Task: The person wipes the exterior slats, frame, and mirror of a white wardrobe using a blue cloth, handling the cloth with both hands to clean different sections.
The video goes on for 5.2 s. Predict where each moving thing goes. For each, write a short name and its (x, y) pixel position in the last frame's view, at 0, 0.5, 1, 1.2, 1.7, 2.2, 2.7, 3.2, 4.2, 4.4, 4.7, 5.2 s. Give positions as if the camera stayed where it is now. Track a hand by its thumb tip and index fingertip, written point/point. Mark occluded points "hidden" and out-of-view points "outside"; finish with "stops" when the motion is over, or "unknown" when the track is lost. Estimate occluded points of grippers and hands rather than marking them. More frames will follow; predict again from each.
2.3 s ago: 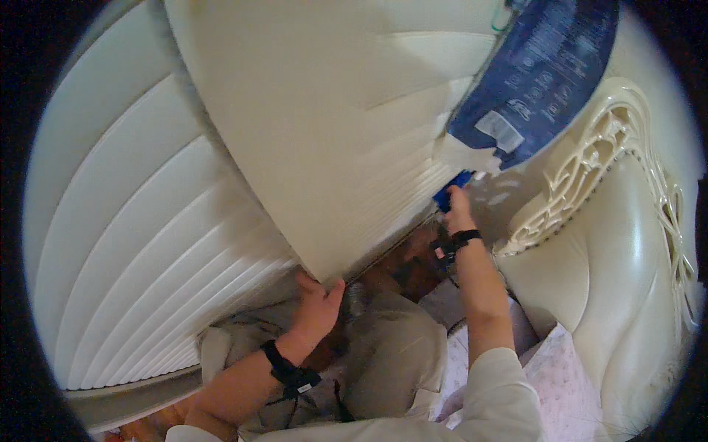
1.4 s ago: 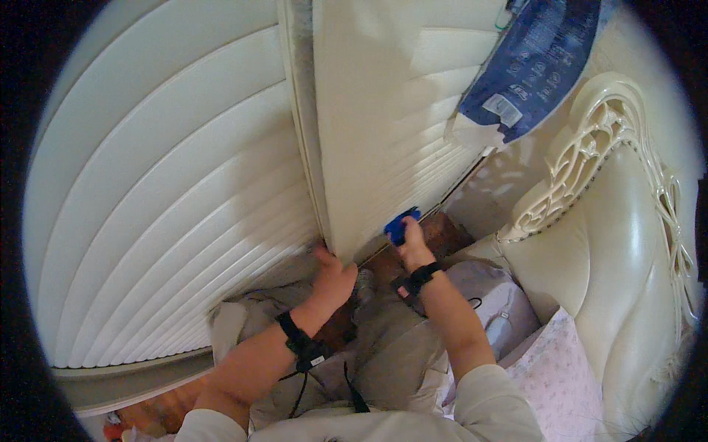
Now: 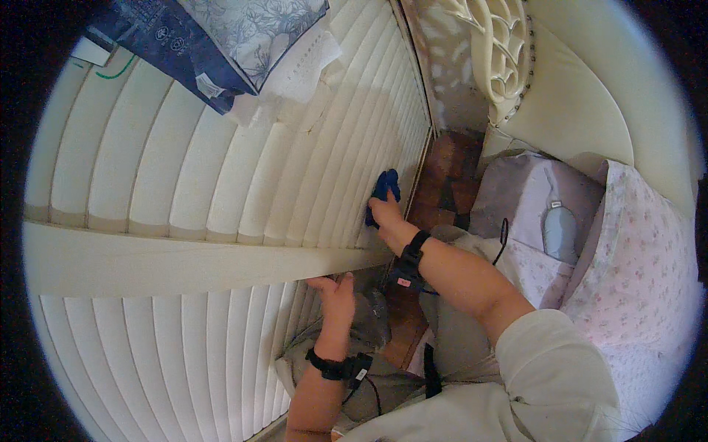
blue cloth: (383, 192) (386, 195) (378, 227) (380, 221) (384, 188) (375, 227) (382, 199) (390, 153) (394, 143) (392, 132) (409, 170) (394, 150)
left hand: (348, 274)/(311, 266) (353, 274)/(320, 263) (350, 271)/(323, 263) (352, 271)/(325, 263) (349, 272)/(324, 263) (350, 272)/(321, 264) (350, 270)/(324, 261) (350, 272)/(320, 261) (349, 279)/(309, 268) (349, 277)/(307, 267) (362, 272)/(321, 259) (347, 280)/(309, 269)
right hand: (370, 201)/(380, 192) (371, 210)/(392, 193) (364, 228)/(365, 232) (367, 224)/(371, 224) (371, 207)/(390, 185) (360, 227)/(360, 234) (370, 205)/(381, 195) (378, 173)/(393, 151) (379, 165)/(396, 143) (380, 159)/(396, 132) (399, 161)/(402, 161) (381, 161)/(397, 150)

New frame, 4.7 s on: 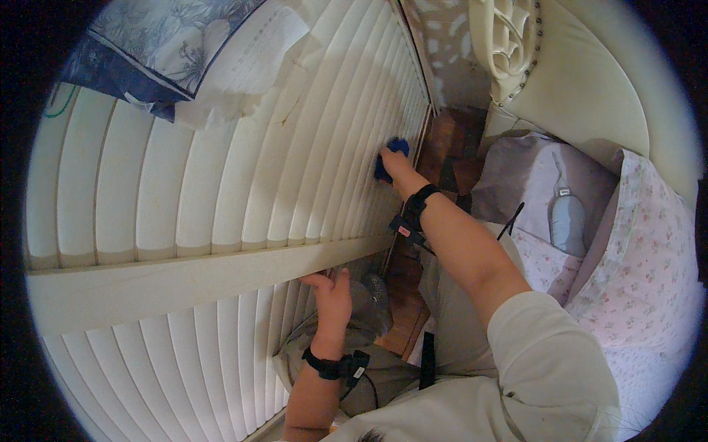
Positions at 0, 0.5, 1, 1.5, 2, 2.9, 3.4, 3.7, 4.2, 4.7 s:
blue cloth: (392, 157) (374, 137) (394, 131) (385, 124) (378, 165) (390, 152) (401, 97) (388, 133) (396, 102) (406, 101)
left hand: (346, 270)/(303, 259) (331, 279)/(291, 270) (338, 275)/(300, 264) (331, 279)/(294, 269) (332, 278)/(300, 269) (338, 277)/(302, 267) (338, 286)/(307, 273) (332, 292)/(301, 278) (329, 295)/(297, 280) unknown
right hand: (380, 148)/(384, 147) (360, 149)/(377, 136) (380, 133)/(387, 128) (372, 139)/(383, 127) (368, 149)/(370, 149) (383, 142)/(383, 145) (391, 104)/(402, 99) (386, 113)/(385, 125) (390, 102)/(398, 102) (395, 98)/(406, 98)

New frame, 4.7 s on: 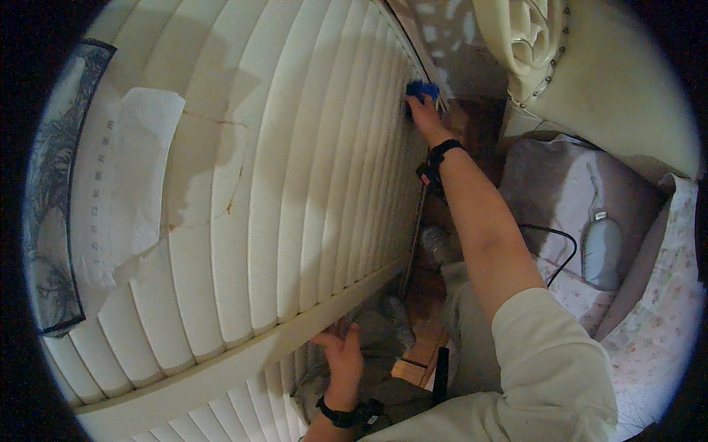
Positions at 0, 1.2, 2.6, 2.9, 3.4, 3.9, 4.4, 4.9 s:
blue cloth: (420, 95) (385, 231) (390, 232) (398, 221) (405, 215) (414, 177) (417, 140) (419, 125)
right hand: (407, 93)/(420, 91) (394, 216)/(397, 219) (387, 221)/(391, 224) (387, 219)/(390, 223) (401, 199)/(399, 204) (404, 159)/(411, 169) (410, 122)/(417, 127) (408, 115)/(418, 121)

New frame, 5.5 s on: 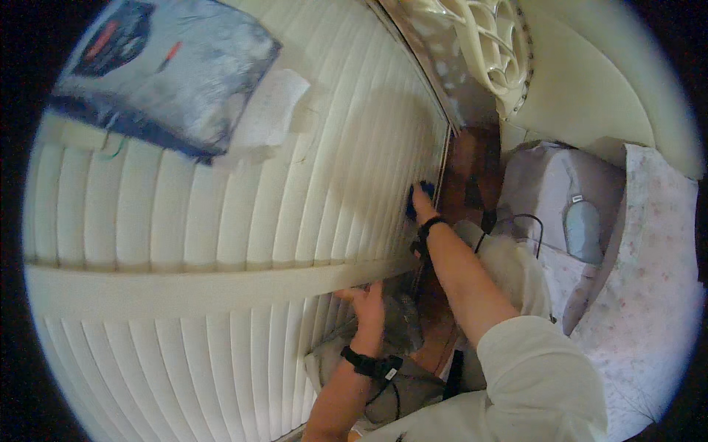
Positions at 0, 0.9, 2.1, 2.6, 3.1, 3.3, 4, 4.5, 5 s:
blue cloth: (418, 199) (216, 98) (327, 248) (382, 242) (405, 257) (415, 257) (422, 265) (406, 264) (362, 270)
left hand: (378, 278)/(351, 274) (388, 261)/(354, 244) (338, 288)/(355, 263) (329, 299)/(342, 275) (321, 309)/(332, 283) (322, 309)/(334, 282) (321, 318)/(329, 289) (318, 313)/(322, 283) (327, 303)/(340, 275)
right hand: (409, 185)/(414, 185) (253, 201)/(242, 65) (332, 283)/(333, 247) (371, 277)/(388, 245) (391, 274)/(409, 257) (405, 269)/(420, 257) (419, 267)/(424, 260) (396, 259)/(395, 252) (370, 263)/(364, 260)

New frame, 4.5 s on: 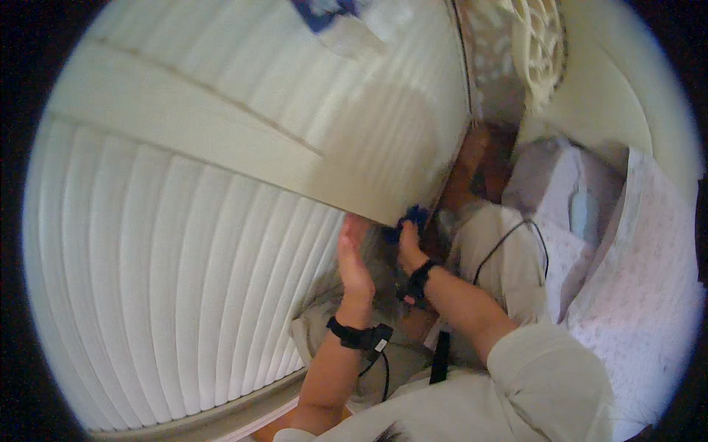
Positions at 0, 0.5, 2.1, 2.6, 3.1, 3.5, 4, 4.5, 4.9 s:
blue cloth: (409, 222) (380, 203) (226, 139) (368, 189) (403, 208) (405, 230) (403, 243) (422, 236) (414, 228)
left hand: (333, 233)/(339, 207) (341, 228)/(357, 206) (363, 227)/(373, 201) (369, 221)/(370, 204) (363, 228)/(366, 219) (353, 237)/(364, 223) (350, 246)/(364, 235) (366, 240)/(378, 231) (361, 238)/(365, 227)
right hand: (401, 214)/(399, 209) (393, 195)/(383, 196) (263, 171)/(213, 104) (379, 220)/(380, 179) (398, 231)/(409, 207) (402, 238)/(405, 230) (406, 247)/(405, 243) (418, 240)/(416, 237) (412, 227)/(411, 226)

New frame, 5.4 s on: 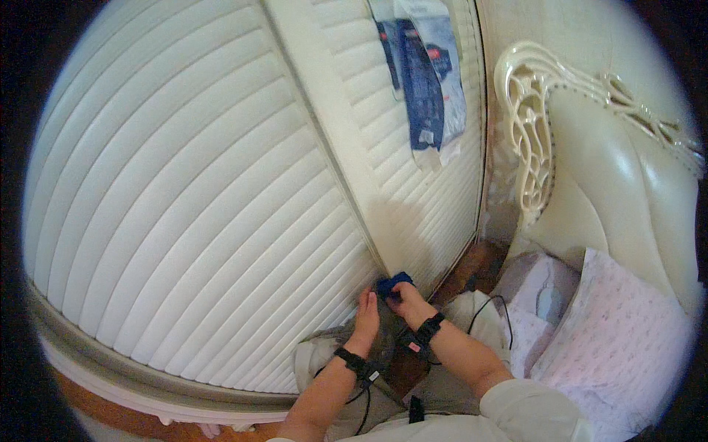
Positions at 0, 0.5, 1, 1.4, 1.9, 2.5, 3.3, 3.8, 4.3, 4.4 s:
blue cloth: (393, 285) (372, 237) (360, 187) (332, 135) (299, 22) outside outside (346, 76) (361, 111) (362, 112)
left hand: (374, 295)/(368, 287) (366, 250)/(354, 235) (344, 184)/(329, 171) (314, 121)/(296, 106) (279, 2)/outside (326, 17)/outside (315, 12)/outside (351, 114)/(359, 63) (357, 152)/(373, 114) (361, 153)/(373, 114)
right hand: (397, 288)/(395, 287) (380, 260)/(378, 244) (391, 278)/(385, 264) (401, 298)/(394, 290) (412, 300)/(407, 298) (413, 301)/(409, 299) (417, 301)/(414, 298) (426, 297)/(422, 294) (421, 296)/(418, 292) (415, 285)/(411, 277)

